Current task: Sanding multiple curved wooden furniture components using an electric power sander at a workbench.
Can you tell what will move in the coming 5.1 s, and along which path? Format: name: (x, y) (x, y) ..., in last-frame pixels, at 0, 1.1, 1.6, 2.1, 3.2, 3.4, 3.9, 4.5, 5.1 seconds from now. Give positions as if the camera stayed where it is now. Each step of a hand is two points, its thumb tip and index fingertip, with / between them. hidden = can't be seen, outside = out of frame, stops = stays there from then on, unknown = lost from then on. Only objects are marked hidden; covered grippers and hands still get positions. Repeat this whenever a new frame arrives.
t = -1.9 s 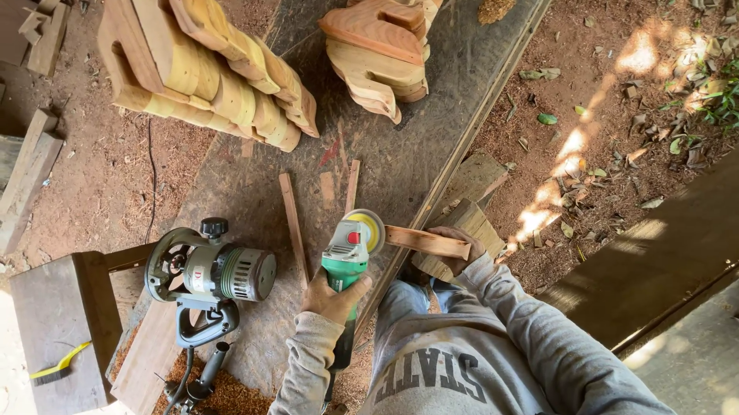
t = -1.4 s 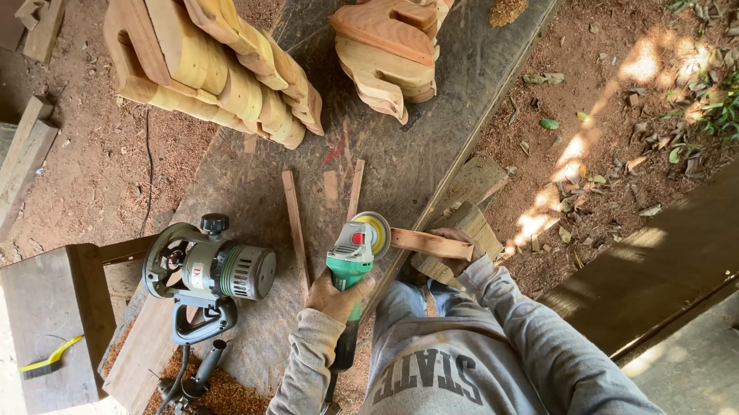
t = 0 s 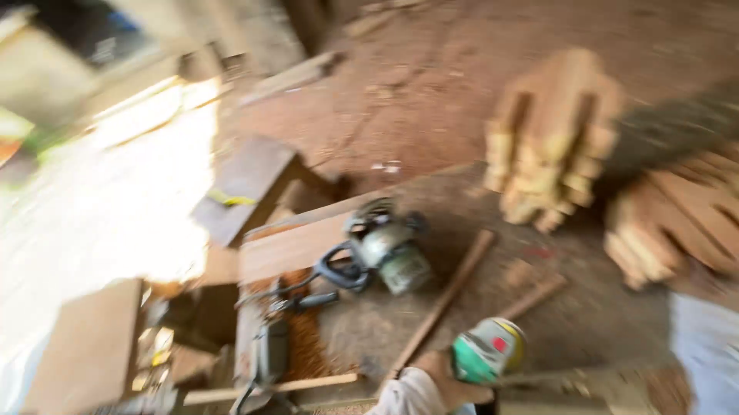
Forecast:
green angle grinder with yellow sanding disc: (485, 350) hidden hidden (445, 292) (510, 375) (509, 372) (492, 349) (512, 371) (508, 367)
pale curved wooden piece with dark edges: hidden outside outside outside (552, 384) (548, 384) (538, 371) (553, 389) (548, 384)
right hand: (494, 193)/(490, 174) outside outside outside (551, 401)/(558, 373) (547, 397)/(555, 372) stops

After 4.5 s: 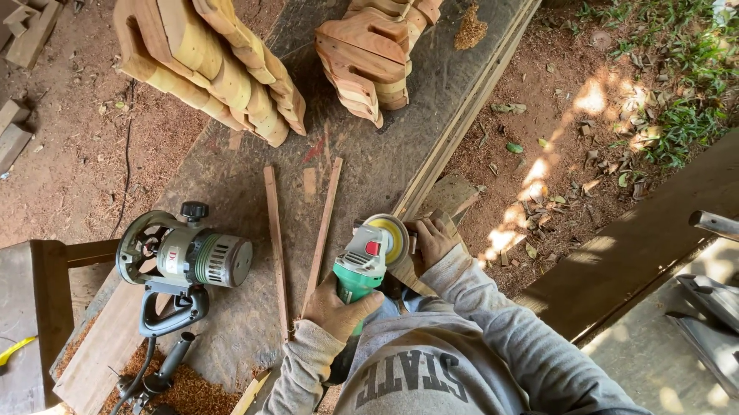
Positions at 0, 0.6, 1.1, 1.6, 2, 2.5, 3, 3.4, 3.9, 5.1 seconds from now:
green angle grinder with yellow sanding disc: (365, 261) (364, 259) (349, 254) (354, 252) (352, 250) (345, 245) (344, 247) (361, 251) (347, 244) (345, 251)
left hand: (380, 300)/(362, 272) (380, 298)/(360, 271) (367, 289)/(345, 267) (370, 288)/(354, 265) (377, 280)/(353, 267) (372, 271)/(347, 261) (375, 271)/(348, 263) (382, 279)/(356, 269) (369, 274)/(342, 265) (369, 275)/(340, 272)
right hand: (416, 245)/(406, 225) (414, 247)/(407, 226) (408, 246)/(410, 226) (408, 249)/(414, 227) (409, 251)/(411, 225) (408, 249)/(413, 226) (408, 248)/(414, 226) (409, 249)/(414, 227) (408, 249)/(415, 228) (411, 249)/(420, 234)

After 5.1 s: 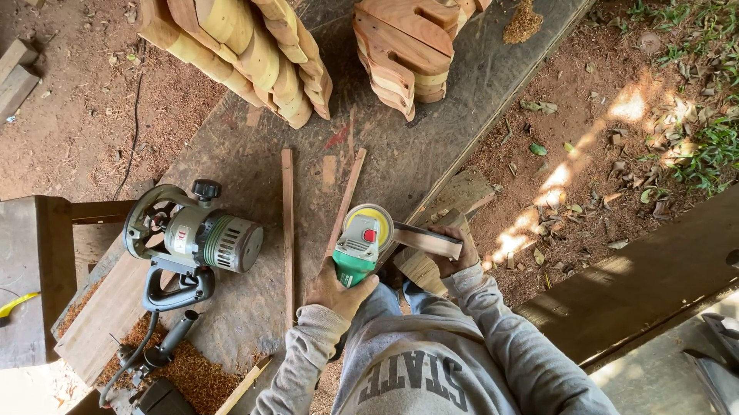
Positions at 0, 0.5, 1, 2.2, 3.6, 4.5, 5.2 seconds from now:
green angle grinder with yellow sanding disc: (359, 246) (372, 250) (360, 243) (353, 246) (351, 250) (353, 249) (312, 290)
pale curved wooden piece with dark edges: (427, 240) (431, 241) (427, 238) (427, 238) (428, 240) (433, 238) (425, 166)
left hand: (382, 274)/(351, 265) (389, 282)/(360, 268) (376, 272)/(346, 262) (377, 276)/(354, 267) (375, 278)/(355, 270) (379, 278)/(356, 271) (334, 323)/(325, 312)
right hand: (422, 245)/(433, 231) (421, 245)/(431, 230) (424, 247)/(434, 231) (425, 249)/(437, 229) (427, 255)/(439, 233) (431, 252)/(443, 231) (452, 210)/(446, 176)

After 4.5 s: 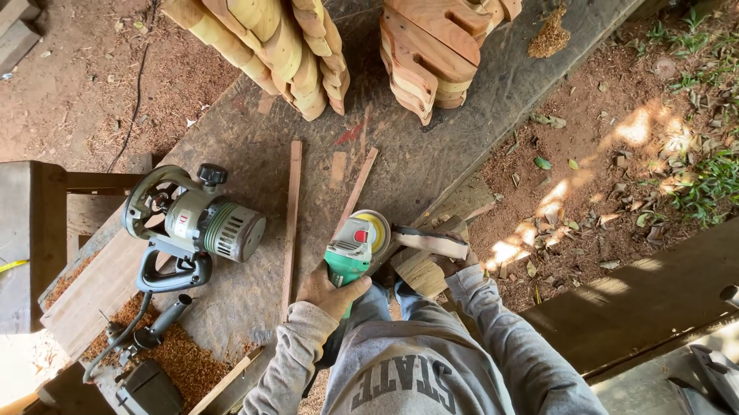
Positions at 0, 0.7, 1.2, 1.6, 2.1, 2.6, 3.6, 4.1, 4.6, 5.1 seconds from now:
green angle grinder with yellow sanding disc: (352, 248) (306, 286) (315, 298) (320, 305) (337, 298) (332, 292) hidden hidden (355, 283) (377, 286)
pale curved wooden piece with dark edges: (431, 242) (440, 175) (441, 137) (441, 169) (479, 111) (442, 95) (468, 82) stops
dark gray curved wooden piece: (696, 398) (696, 398) (696, 398) (696, 398) (696, 398) (696, 398) (696, 398) (696, 398) outside outside
left hand: (377, 279)/(352, 269) (327, 321)/(318, 309) (333, 331)/(326, 312) (338, 339)/(328, 308) (354, 336)/(341, 298) (349, 325)/(332, 298) unknown
right hand: (424, 254)/(438, 234) (454, 216)/(450, 181) (460, 176)/(453, 160) (451, 203)/(465, 176) (452, 152)/(473, 155) (414, 134)/(437, 131) (519, 159)/(530, 146) (704, 390)/outside (652, 405)/outside outside

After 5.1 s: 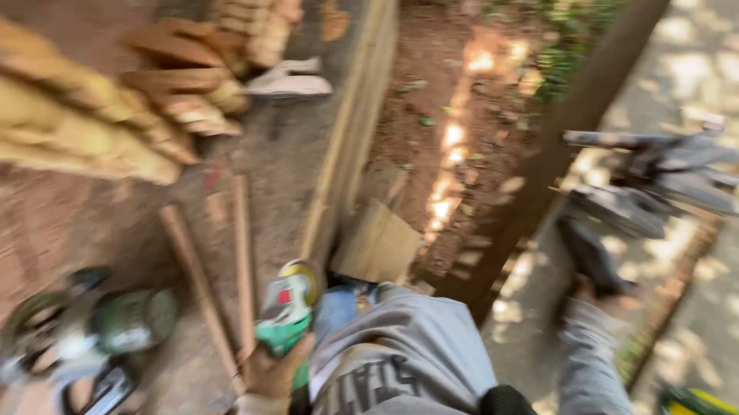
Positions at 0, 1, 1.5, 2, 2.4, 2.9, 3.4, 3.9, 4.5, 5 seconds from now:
green angle grinder with yellow sanding disc: (286, 309) (269, 311) (279, 299) (279, 297) (267, 297) (281, 296) (273, 297) (250, 295) (274, 296) (275, 295)
dark gray curved wooden piece: (590, 256) (304, 263) (312, 264) (307, 263) (297, 264) (312, 264) (301, 265) (300, 265) (305, 264) (305, 261)
left hand: (303, 347)/(286, 329) (293, 347)/(275, 322) (301, 336)/(287, 310) (303, 331)/(278, 309) (294, 328)/(261, 316) (304, 332)/(284, 308) (297, 327)/(267, 314) (279, 325)/(260, 313) (299, 325)/(273, 313) (298, 325)/(272, 313)
right hand: (582, 274)/(630, 268) (330, 266)/(319, 246) (335, 262)/(313, 247) (326, 264)/(312, 247) (328, 263)/(311, 247) (335, 262)/(310, 247) (325, 263)/(312, 248) (327, 268)/(320, 249) stops

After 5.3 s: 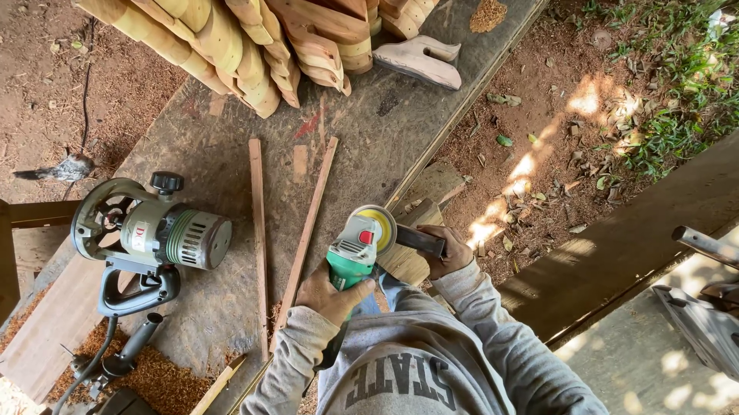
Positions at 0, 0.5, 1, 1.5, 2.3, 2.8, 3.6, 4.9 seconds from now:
green angle grinder with yellow sanding disc: (356, 248) (364, 248) (357, 245) (347, 240) (345, 242) (333, 238) (338, 239) (319, 266)
dark gray curved wooden piece: (419, 240) (426, 241) (423, 239) (417, 237) (415, 238) (410, 238) (412, 239) (407, 130)
left hand: (381, 283)/(354, 265) (389, 285)/(363, 269) (381, 277)/(357, 262) (366, 271)/(335, 256) (367, 269)/(336, 262) (359, 263)/(329, 256) (365, 265)/(335, 254) (339, 299)/(323, 283)
right hand: (415, 248)/(421, 231) (416, 247)/(423, 231) (414, 246)/(421, 232) (416, 245)/(422, 232) (412, 244)/(420, 230) (413, 248)/(423, 233) (409, 250)/(423, 233) (434, 138)/(443, 117)

